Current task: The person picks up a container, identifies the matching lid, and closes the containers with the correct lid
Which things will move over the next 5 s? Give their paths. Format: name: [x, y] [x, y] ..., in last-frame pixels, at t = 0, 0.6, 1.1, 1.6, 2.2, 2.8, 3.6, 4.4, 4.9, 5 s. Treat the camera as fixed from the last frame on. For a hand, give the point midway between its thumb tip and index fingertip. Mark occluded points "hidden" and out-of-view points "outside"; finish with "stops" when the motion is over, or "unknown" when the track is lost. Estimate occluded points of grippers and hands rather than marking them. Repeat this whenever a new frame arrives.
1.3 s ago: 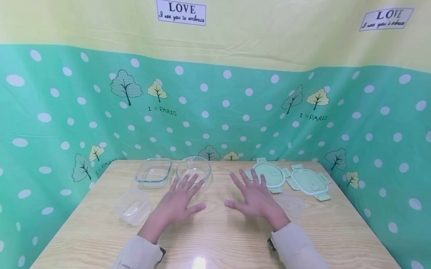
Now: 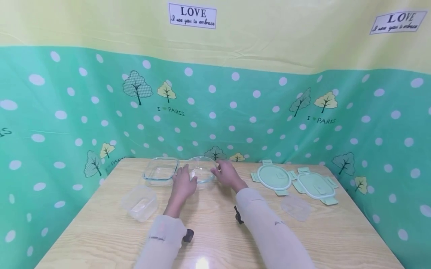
round clear glass container: [201, 172] [200, 172] [203, 170] [207, 170] [216, 174] [222, 180] [229, 199] [231, 206] stops
left hand: [187, 171] [181, 174] [184, 172] [187, 171] [196, 172] [201, 180] [209, 202] stops
right hand: [211, 166] [212, 166] [215, 165] [220, 165] [229, 169] [237, 172] [244, 193] [246, 200] [259, 187] [262, 185]

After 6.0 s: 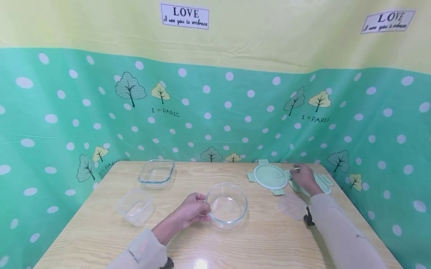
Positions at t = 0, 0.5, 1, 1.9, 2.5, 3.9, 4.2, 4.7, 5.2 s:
round mint green lid with clips: [270, 176] [270, 176] [268, 176] [264, 174] [254, 169] [227, 164] [226, 164] [223, 163] [222, 164]
left hand: [206, 206] [206, 205] [206, 205] [207, 205] [204, 196] [202, 165] [201, 164] [198, 162] [199, 165]
right hand: [292, 168] [289, 172] [289, 171] [282, 169] [274, 162] [249, 160] [247, 162] [244, 163] [243, 165]

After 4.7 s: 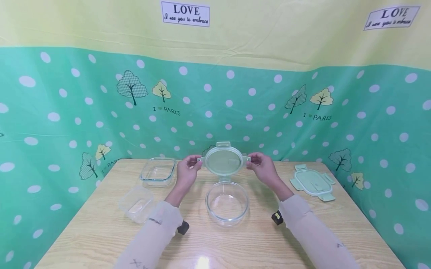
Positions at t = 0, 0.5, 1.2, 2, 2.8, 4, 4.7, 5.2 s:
round mint green lid with clips: [224, 161] [222, 162] [223, 170] [225, 183] [226, 197] stops
left hand: [199, 160] [200, 163] [200, 172] [199, 190] [197, 204] [200, 208] stops
right hand: [245, 161] [244, 163] [243, 171] [248, 188] [252, 204] [253, 208] [253, 204] [248, 204]

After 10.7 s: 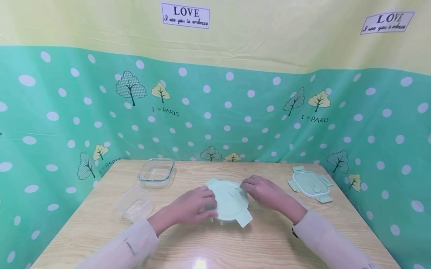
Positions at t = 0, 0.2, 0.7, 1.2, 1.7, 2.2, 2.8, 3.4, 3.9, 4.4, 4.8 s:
left hand: [213, 214] [216, 202] [223, 197] [220, 198] [218, 200] [213, 203] [198, 199] [200, 202] stops
right hand: [242, 192] [235, 201] [227, 210] [228, 207] [229, 204] [236, 204] [245, 199] [245, 200] [244, 204] stops

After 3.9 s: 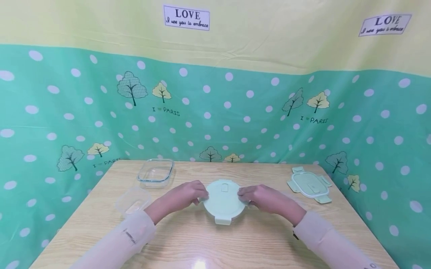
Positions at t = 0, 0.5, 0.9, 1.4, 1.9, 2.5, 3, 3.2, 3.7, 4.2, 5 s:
round clear glass container: [224, 205] [224, 205] [224, 205] [224, 205] [224, 205] [224, 205] [224, 204] [224, 204] [225, 202] [229, 199] [242, 188]
round mint green lid with clips: [224, 200] [224, 199] [224, 199] [224, 199] [224, 198] [224, 199] [224, 198] [224, 198] [225, 196] [229, 193] [242, 183]
left hand: [200, 204] [201, 203] [201, 204] [202, 204] [202, 204] [201, 206] [207, 214] [210, 215] [211, 211] [215, 207] [230, 195]
right hand: [243, 204] [242, 205] [242, 204] [242, 202] [242, 203] [241, 206] [235, 217] [233, 217] [234, 216] [239, 212] [253, 200]

